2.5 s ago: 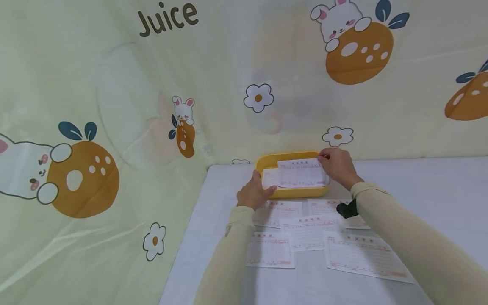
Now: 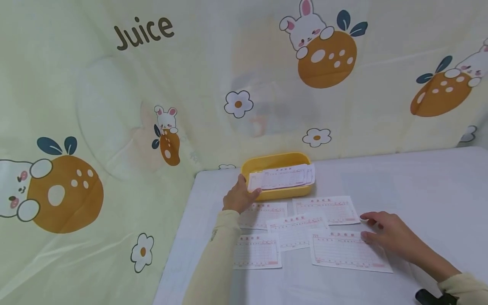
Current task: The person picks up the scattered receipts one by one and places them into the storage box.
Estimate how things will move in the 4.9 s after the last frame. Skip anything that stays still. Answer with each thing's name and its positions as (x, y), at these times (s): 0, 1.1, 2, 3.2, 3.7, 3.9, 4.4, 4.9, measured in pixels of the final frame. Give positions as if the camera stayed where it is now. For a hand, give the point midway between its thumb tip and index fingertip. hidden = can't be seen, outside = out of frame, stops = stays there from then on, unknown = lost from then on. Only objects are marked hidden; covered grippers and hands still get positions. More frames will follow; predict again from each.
white receipt with red print: (349, 251) (349, 250) (344, 240) (340, 225) (322, 208) (314, 199) (299, 177) (282, 163)
right hand: (365, 223) (376, 235) (376, 231) (374, 216) (356, 198) (346, 190) (331, 172) (314, 154)

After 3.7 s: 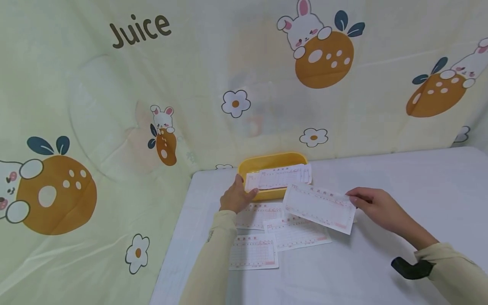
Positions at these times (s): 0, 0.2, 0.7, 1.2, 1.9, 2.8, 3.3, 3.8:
white receipt with red print: (319, 208) (311, 199) (297, 177) (280, 163) (273, 168) (274, 173) (274, 177) (274, 177)
right hand: (352, 197) (343, 190) (328, 172) (311, 154) (293, 152) (288, 155) (291, 159) (285, 167)

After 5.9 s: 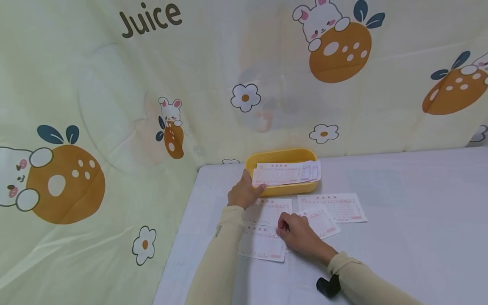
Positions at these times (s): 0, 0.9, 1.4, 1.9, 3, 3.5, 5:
white receipt with red print: (260, 242) (260, 242) (265, 241) (276, 232) (307, 172) (299, 158) (293, 164)
right hand: (285, 228) (284, 227) (289, 225) (305, 215) (339, 168) (328, 151) (307, 145)

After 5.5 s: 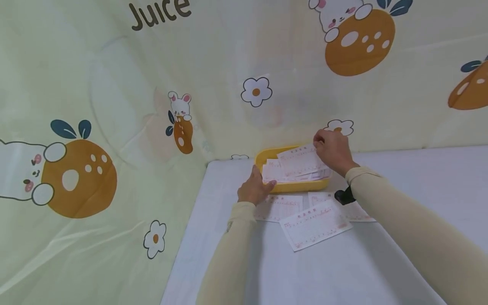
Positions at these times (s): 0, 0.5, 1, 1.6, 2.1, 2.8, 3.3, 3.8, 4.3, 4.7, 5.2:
white receipt with red print: (300, 161) (300, 175) stops
white receipt with red print: (316, 225) (316, 225) (316, 225) (316, 225) (316, 225) (315, 226) (314, 228) (315, 227) (318, 231) (324, 232) (325, 214)
left hand: (272, 174) (272, 174) (273, 174) (272, 174) (273, 174) (272, 174) (272, 174) (272, 174) (272, 174) (273, 175) (278, 184)
right hand: (319, 143) (316, 145) (318, 150) (327, 171) (341, 199) (335, 204) (331, 206) (335, 212) (339, 213) (346, 212) (348, 197)

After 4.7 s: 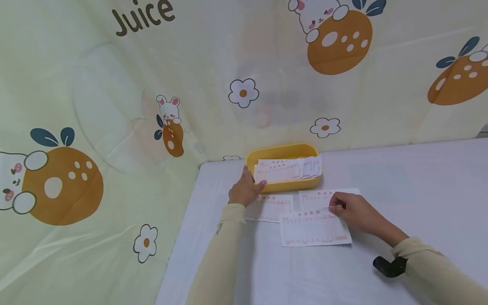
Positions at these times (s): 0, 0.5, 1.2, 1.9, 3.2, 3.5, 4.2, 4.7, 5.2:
white receipt with red print: (315, 229) (315, 211) (301, 174) (279, 152) (289, 166) (279, 173) stops
left hand: (264, 175) (269, 184) (263, 174) (264, 175) (268, 183) stops
right hand: (335, 208) (336, 194) (324, 158) (302, 137) (304, 150) (298, 149) (322, 156) (351, 182) (358, 190)

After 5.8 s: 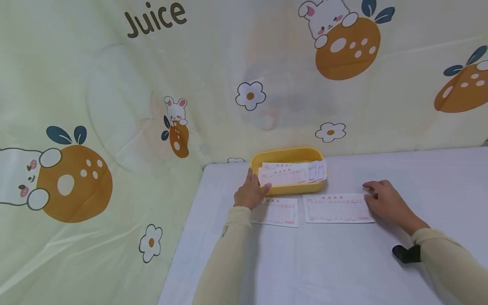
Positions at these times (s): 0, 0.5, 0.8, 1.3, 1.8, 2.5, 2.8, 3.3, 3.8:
white receipt with red print: (339, 208) (339, 208) (338, 209) (338, 209) (340, 209) (341, 213) (341, 212) (337, 206) (330, 190)
right hand: (368, 190) (365, 195) (364, 197) (366, 198) (366, 198) (364, 200) (365, 198) (364, 191) (359, 176)

